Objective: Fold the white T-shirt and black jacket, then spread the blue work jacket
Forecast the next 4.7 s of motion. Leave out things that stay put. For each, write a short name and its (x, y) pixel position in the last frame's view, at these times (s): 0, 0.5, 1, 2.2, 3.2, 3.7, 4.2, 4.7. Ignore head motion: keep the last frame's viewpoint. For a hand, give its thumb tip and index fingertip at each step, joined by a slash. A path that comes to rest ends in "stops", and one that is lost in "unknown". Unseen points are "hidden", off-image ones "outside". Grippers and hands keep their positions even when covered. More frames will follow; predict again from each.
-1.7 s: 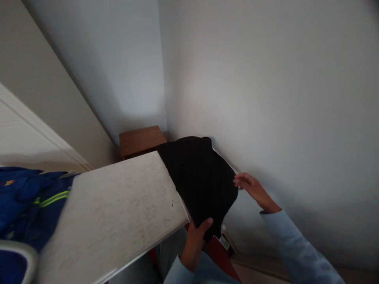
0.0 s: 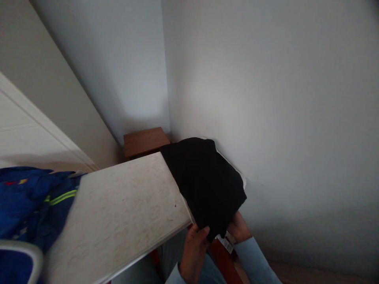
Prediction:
black jacket: (206, 181) (204, 179) (210, 182) (205, 176) (205, 180) (205, 179) (204, 175) (204, 173)
left hand: (210, 226)/(210, 219) (208, 226)/(210, 222) (205, 234)/(209, 235) (199, 210)/(198, 231) (189, 173)/(188, 167) stops

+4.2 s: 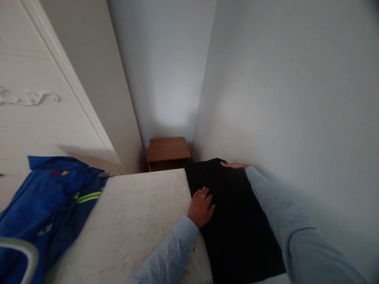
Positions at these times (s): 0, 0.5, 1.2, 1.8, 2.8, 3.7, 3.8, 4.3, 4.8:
black jacket: (235, 217) (234, 214) (232, 218) (230, 223) stops
left hand: (214, 206)/(213, 196) (214, 206)/(213, 196) (213, 204)/(212, 195) (212, 199)/(210, 191) (213, 204)/(208, 190) unknown
right hand: (221, 164)/(221, 167) (222, 167)/(222, 164) (227, 178)/(224, 170) (225, 184)/(227, 173) (236, 209)/(239, 197) unknown

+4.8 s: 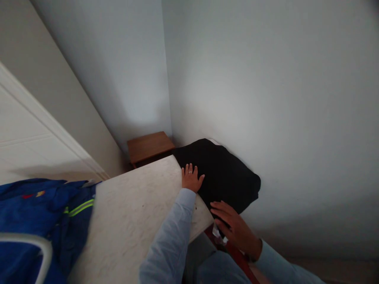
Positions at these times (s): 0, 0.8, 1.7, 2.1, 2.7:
left hand: (203, 175)/(196, 167) (202, 175)/(196, 167) (197, 175)/(194, 169) (184, 199)/(181, 186) (183, 210)/(178, 190)
right hand: (216, 221)/(208, 211) (201, 150)/(203, 145) (201, 150)/(203, 145) (182, 185)/(179, 175) (178, 206)/(172, 193)

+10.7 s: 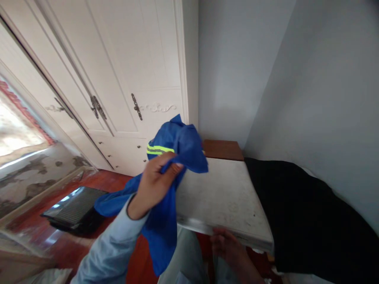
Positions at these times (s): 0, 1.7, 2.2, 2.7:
blue work jacket with reflective stripe: (163, 185) (204, 200) (201, 209) (199, 216)
left hand: (182, 164)/(183, 166) (136, 143)/(129, 137) unknown

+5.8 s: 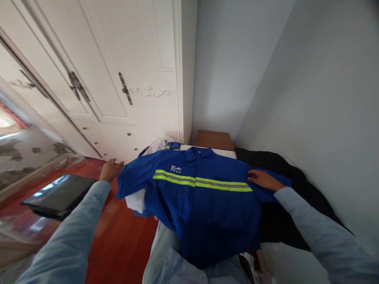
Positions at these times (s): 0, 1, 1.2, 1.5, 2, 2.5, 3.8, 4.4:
blue work jacket with reflective stripe: (198, 201) (197, 193) stops
right hand: (248, 178)/(246, 175) (234, 157)/(232, 156) (238, 156)/(235, 155) (220, 151)/(216, 147) (218, 157)/(215, 157) (207, 158)/(210, 151) (194, 177)/(196, 165) (245, 180)/(245, 170)

